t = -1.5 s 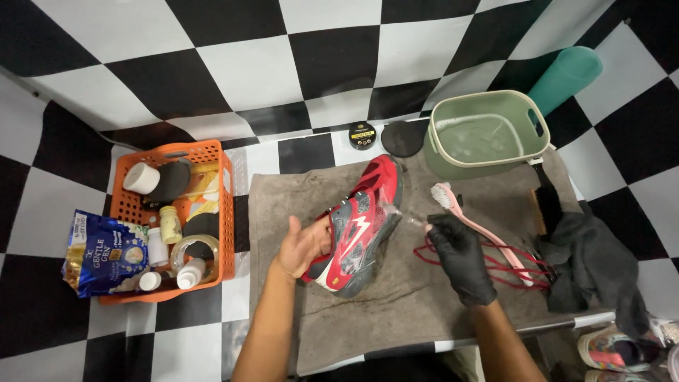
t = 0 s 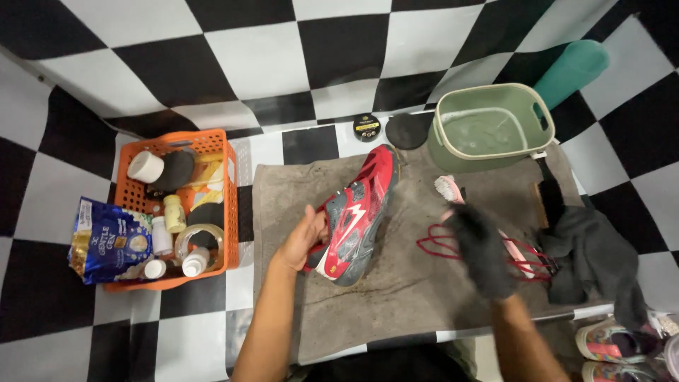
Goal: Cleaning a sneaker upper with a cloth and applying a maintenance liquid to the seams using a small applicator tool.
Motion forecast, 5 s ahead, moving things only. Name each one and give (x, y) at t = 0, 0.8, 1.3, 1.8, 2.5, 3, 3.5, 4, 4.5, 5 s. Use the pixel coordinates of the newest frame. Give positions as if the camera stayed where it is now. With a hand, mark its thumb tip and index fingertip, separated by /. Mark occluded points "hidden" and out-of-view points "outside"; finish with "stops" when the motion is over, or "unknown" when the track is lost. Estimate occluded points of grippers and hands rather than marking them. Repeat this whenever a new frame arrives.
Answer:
small clear toothbrush: hidden (517, 127) (411, 211) (385, 220) (376, 227) (377, 220) (378, 207) (380, 221) (380, 213) (392, 208)
left hand: (310, 211)/(340, 215) (305, 220)/(353, 210) (305, 211)/(353, 206) (296, 213)/(352, 204) (296, 212)/(351, 204) (295, 213)/(349, 199) (294, 213)/(348, 198) (292, 215)/(347, 197) (288, 216)/(343, 197) (293, 219)/(353, 196)
right hand: (448, 206)/(449, 203) (528, 146)/(532, 135) (437, 227)/(432, 213) (401, 234)/(395, 222) (392, 231)/(391, 219) (380, 227)/(378, 213) (389, 219)/(387, 206) (398, 219)/(395, 206) (400, 222)/(396, 211) (401, 224)/(400, 211)

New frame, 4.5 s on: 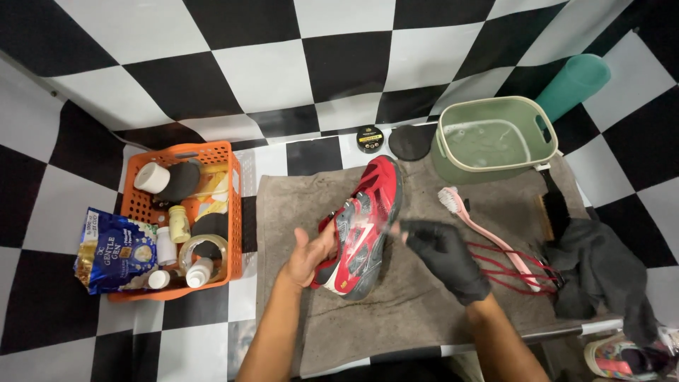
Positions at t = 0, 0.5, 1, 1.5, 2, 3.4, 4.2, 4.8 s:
red and gray sneaker: (363, 229) (366, 229) (367, 230) (367, 230) (367, 231) (377, 233) (361, 226) (361, 226)
small clear toothbrush: (384, 226) (396, 221) (386, 227) (384, 256) (384, 233) (495, 146) (402, 246) (409, 245)
left hand: (292, 228)/(347, 209) (297, 232)/(357, 208) (291, 227)/(356, 209) (291, 227)/(356, 211) (292, 225)/(360, 210) (341, 231)/(369, 216) (327, 226)/(365, 209) (334, 225)/(369, 210)
right hand: (404, 235)/(400, 224) (405, 237)/(404, 224) (400, 247)/(394, 236) (400, 254)/(396, 242) (394, 254)/(390, 240) (505, 149)/(498, 146) (426, 256)/(419, 243) (429, 253)/(423, 237)

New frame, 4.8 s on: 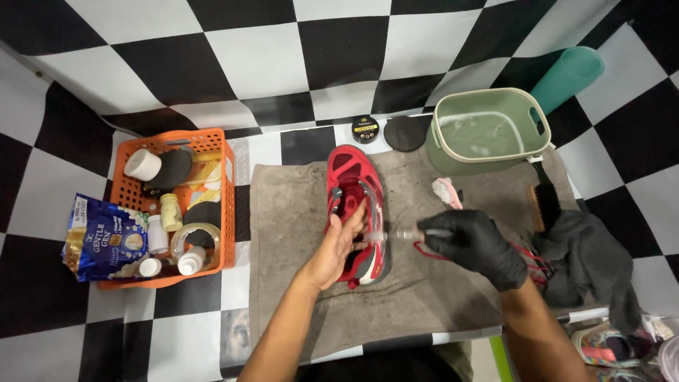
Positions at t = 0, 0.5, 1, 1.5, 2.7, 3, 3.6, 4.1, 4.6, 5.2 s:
small clear toothbrush: (403, 235) (400, 217) (403, 211) (402, 208) (399, 228) (397, 250) (456, 198) (503, 156) (408, 260) (417, 252)
left hand: (329, 214)/(363, 200) (328, 215)/(364, 201) (330, 215)/(365, 201) (329, 215)/(365, 200) (326, 215)/(364, 202) (325, 216)/(365, 202) (333, 219)/(366, 201) (378, 272)/(369, 252) (375, 278)/(377, 268) (381, 279)/(372, 257)
right hand: (423, 242)/(418, 227) (425, 229)/(420, 216) (421, 218)/(417, 204) (419, 213)/(415, 200) (418, 242)/(416, 225) (423, 253)/(421, 237) (499, 138)/(497, 138) (519, 159)/(516, 165) (427, 269)/(423, 260) (433, 266)/(430, 256)

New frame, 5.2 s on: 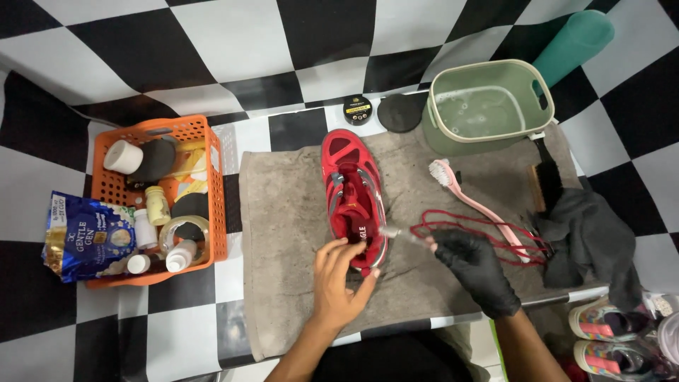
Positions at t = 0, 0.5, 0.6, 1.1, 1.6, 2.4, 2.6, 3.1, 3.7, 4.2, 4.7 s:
red and gray sneaker: (354, 202) (354, 203) (355, 202) (338, 187) (351, 195) (345, 201) (345, 199) (341, 199) stops
small clear toothbrush: (414, 239) (476, 142) (487, 128) (489, 125) (401, 246) (392, 230) (392, 226) (391, 249) (389, 255) (390, 258) (392, 227)
left hand: (376, 270)/(366, 247) (373, 264)/(365, 265) (373, 261)/(365, 262) (346, 236)/(338, 214) (332, 251)/(348, 210) (314, 248)/(340, 214) (312, 247)/(336, 214) (302, 247)/(331, 213) (299, 245)/(334, 207) (295, 245)/(330, 208) (297, 245)/(327, 214)
right hand: (431, 253)/(427, 243) (492, 159)/(492, 147) (497, 137)/(493, 133) (507, 135)/(502, 138) (433, 251)/(422, 238) (418, 246)/(408, 238) (416, 243)/(409, 236) (427, 242)/(417, 238) (418, 253)/(410, 250) (425, 251)/(419, 249) (419, 241)/(415, 227)

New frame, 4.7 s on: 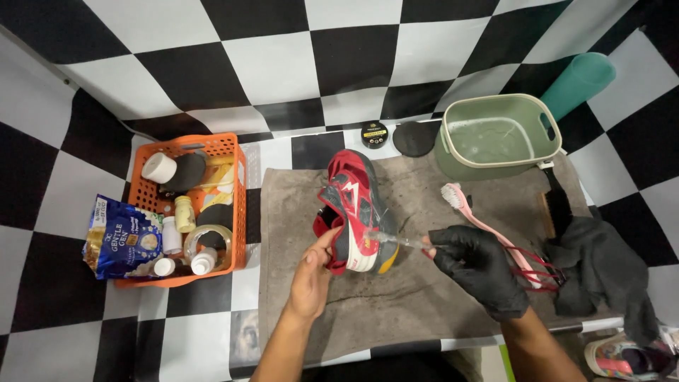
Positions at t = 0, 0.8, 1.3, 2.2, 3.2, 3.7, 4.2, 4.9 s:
red and gray sneaker: (355, 212) (358, 218) (358, 218) (345, 232) (352, 237) (353, 238) (366, 251) (368, 253)
small clear toothbrush: (404, 242) (399, 241) (405, 239) (386, 244) (460, 190) (500, 161) (403, 234) (402, 244)
left hand: (316, 253)/(343, 227) (323, 253)/(355, 232) (325, 256)/(355, 234) (330, 291)/(335, 266) (333, 257)/(346, 248) (343, 237)/(354, 226) (340, 244)/(351, 239) (316, 238)/(360, 236)
right hand: (430, 256)/(427, 243) (421, 252)/(416, 239) (421, 258)/(413, 244) (411, 244)/(407, 233) (514, 141)/(511, 140) (522, 173)/(514, 169) (426, 242)/(424, 231) (415, 253)/(414, 242)

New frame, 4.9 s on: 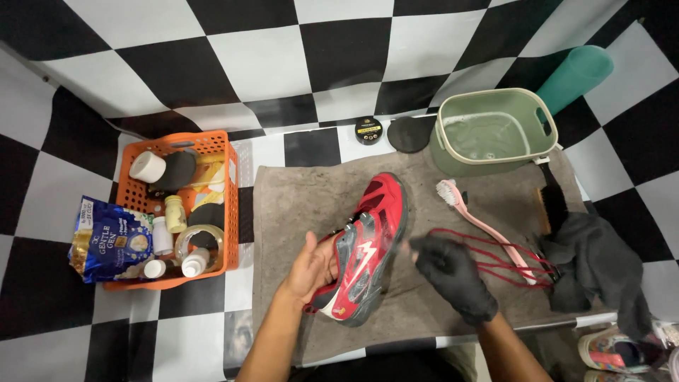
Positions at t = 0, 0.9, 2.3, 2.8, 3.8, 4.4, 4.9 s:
small clear toothbrush: (397, 240) (375, 260) (395, 237) (394, 274) (401, 257) (398, 244) hidden
left hand: (309, 235)/(354, 232) (301, 236)/(362, 232) (293, 235)/(356, 228) (287, 232)/(355, 232) (283, 231)/(351, 228) (284, 234)/(352, 227) (293, 235)/(356, 227)
right hand: (409, 249)/(409, 238) (395, 274)/(389, 263) (412, 262)/(409, 247) (423, 276)/(416, 263) (426, 266)/(425, 252) (424, 253)/(421, 238) (455, 209)/(453, 197)

